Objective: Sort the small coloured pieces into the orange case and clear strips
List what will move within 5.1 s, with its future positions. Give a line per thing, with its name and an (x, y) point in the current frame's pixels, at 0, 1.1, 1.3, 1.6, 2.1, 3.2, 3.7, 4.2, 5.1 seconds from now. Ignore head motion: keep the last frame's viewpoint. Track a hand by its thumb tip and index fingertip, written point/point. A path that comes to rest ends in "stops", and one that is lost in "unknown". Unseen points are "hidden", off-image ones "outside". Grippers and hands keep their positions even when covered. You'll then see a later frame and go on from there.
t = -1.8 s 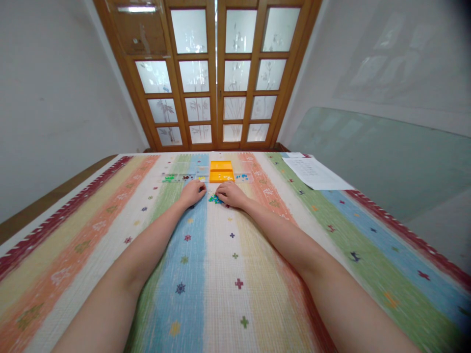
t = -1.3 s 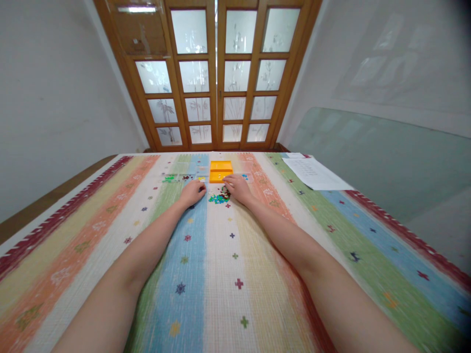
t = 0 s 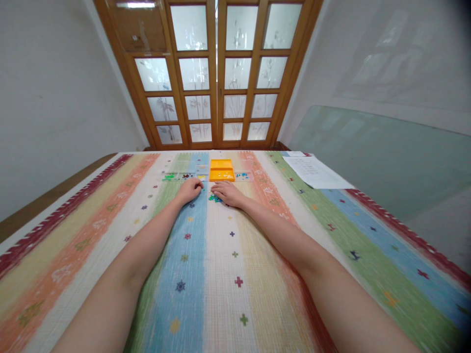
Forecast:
small green piece: hidden hidden hidden hidden hidden (183, 175) (161, 174) hidden hidden
left hand: (200, 188)/(203, 189) (202, 187)/(202, 188) (197, 184)/(198, 183) (188, 179)/(189, 178) (198, 186)/(200, 185) (186, 178)/(187, 178) (164, 173)/(166, 173) (166, 175)/(167, 172) (211, 193)/(215, 194)
right hand: (214, 192)/(210, 194) (229, 176)/(225, 173) (230, 176)/(227, 172) (229, 176)/(227, 173) (229, 179)/(226, 175) (223, 187)/(220, 187) (217, 190)/(218, 194) (216, 192)/(215, 195) (220, 185)/(216, 187)

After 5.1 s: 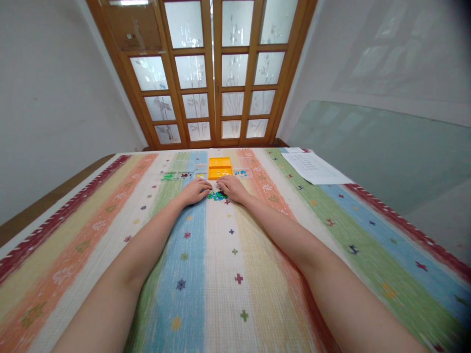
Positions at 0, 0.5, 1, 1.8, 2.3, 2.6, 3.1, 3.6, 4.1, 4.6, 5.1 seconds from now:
small white piece: hidden hidden hidden hidden hidden hidden (214, 177) (225, 171) hidden hidden hidden
left hand: (210, 191)/(214, 192) (207, 191)/(212, 191) (208, 190)/(212, 191) (198, 179)/(202, 178) (185, 175)/(189, 175) (187, 177)/(190, 174) (192, 179)/(194, 175) (210, 188)/(213, 187) (210, 190)/(214, 190) (207, 190)/(210, 191) (205, 188)/(208, 189)
right hand: (218, 183)/(215, 186) (218, 183)/(216, 186) (218, 183)/(216, 186) (218, 184)/(216, 187) (214, 188)/(212, 188) (209, 196)/(206, 195) (217, 183)/(211, 181) (226, 175)/(222, 172) (225, 176)/(222, 172) (221, 180)/(218, 180) (211, 193)/(210, 198)

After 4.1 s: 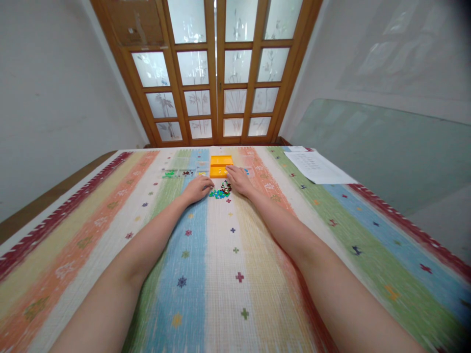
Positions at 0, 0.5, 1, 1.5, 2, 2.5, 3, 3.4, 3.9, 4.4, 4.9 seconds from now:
small blue piece: hidden hidden hidden hidden (231, 168) (243, 165) hidden hidden hidden hidden hidden
small green piece: hidden hidden hidden hidden hidden hidden hidden (211, 192) (188, 171) (166, 171) hidden
left hand: (211, 188)/(215, 188) (209, 188)/(212, 189) (207, 186)/(209, 187) (207, 186)/(210, 187) (206, 186)/(210, 188) (206, 186)/(209, 188) (208, 193)/(211, 193) (210, 193)/(211, 194) (191, 174)/(189, 173) (168, 171)/(164, 171) (171, 170)/(167, 168)
right hand: (227, 174)/(224, 170) (223, 178)/(219, 178) (212, 191)/(212, 196) (210, 195)/(209, 196) (235, 166)/(228, 169) (248, 163)/(242, 166) (248, 164)/(244, 169) (247, 166)/(243, 170) stops

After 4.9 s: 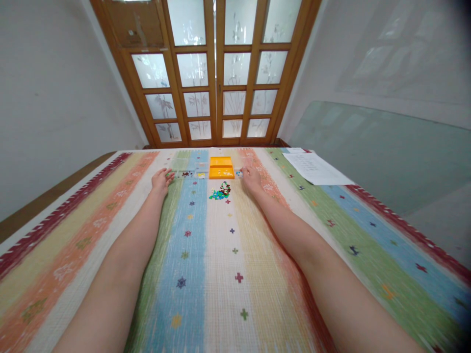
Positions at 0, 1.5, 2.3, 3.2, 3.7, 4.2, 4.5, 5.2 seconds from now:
small green piece: hidden (212, 192) (196, 174) (167, 169) hidden hidden hidden hidden
left hand: (170, 171)/(166, 169) (212, 193)/(211, 195) (198, 178)/(197, 176) (170, 171)/(168, 167) (190, 176)/(194, 175) (194, 180)/(199, 180) (195, 180)/(199, 180) (198, 182)/(202, 183)
right hand: (244, 169)/(240, 172) (234, 175)/(233, 180) (233, 176)/(233, 181) (233, 176)/(232, 181) (218, 189)/(219, 192) (211, 202)/(209, 204) (211, 201)/(207, 203) (218, 185)/(215, 184)

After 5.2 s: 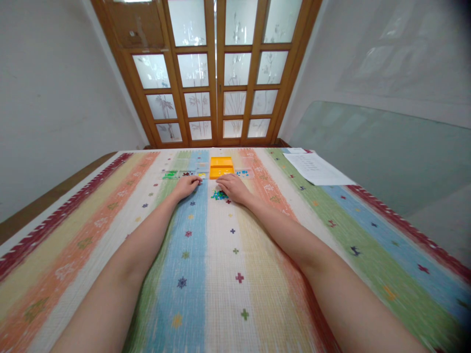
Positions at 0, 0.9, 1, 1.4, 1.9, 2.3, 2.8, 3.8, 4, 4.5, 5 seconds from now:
small green piece: hidden hidden hidden hidden hidden hidden hidden (212, 197) (208, 186) (175, 170) hidden
left hand: (199, 182)/(203, 183) (212, 191)/(216, 191) (211, 191)/(215, 191) (209, 190)/(212, 190) (203, 185)/(206, 187) (204, 185)/(206, 187) (203, 185)/(206, 187) (212, 199)/(212, 198) (209, 188)/(207, 187) (177, 168)/(175, 169) (169, 170)/(166, 166)
right hand: (219, 185)/(215, 185) (237, 172)/(235, 173) (237, 173)/(234, 173) (229, 177)/(227, 179) (212, 194)/(207, 193) (212, 195)/(207, 194) (221, 180)/(216, 177) (229, 177)/(226, 174) (229, 176)/(226, 175) (228, 177)/(225, 178) (223, 182)/(223, 187)

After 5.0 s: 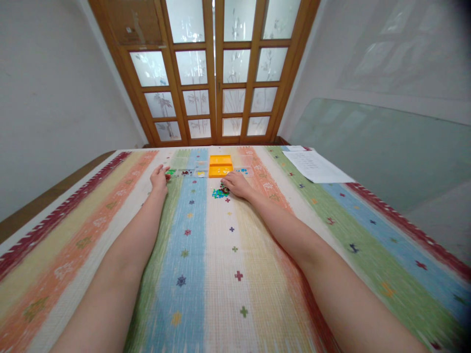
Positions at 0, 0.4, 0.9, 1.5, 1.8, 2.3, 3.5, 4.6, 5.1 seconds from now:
small brown piece: hidden hidden hidden hidden hidden hidden (210, 183) (183, 167) (183, 171)
left hand: (168, 169)/(165, 165) (189, 174)/(192, 173) (205, 185)/(209, 186) (207, 186)/(210, 187) (204, 184)/(207, 186) (204, 184)/(207, 186) (209, 187)/(213, 186) (184, 169)/(187, 166) (184, 174)/(186, 172)
right hand: (222, 181)/(222, 185) (222, 180)/(220, 186) (221, 182)/(221, 188) (222, 179)/(220, 185) (212, 190)/(209, 193) (213, 189)/(211, 190) (228, 173)/(228, 177) (221, 185)/(222, 190) (217, 184)/(214, 186)

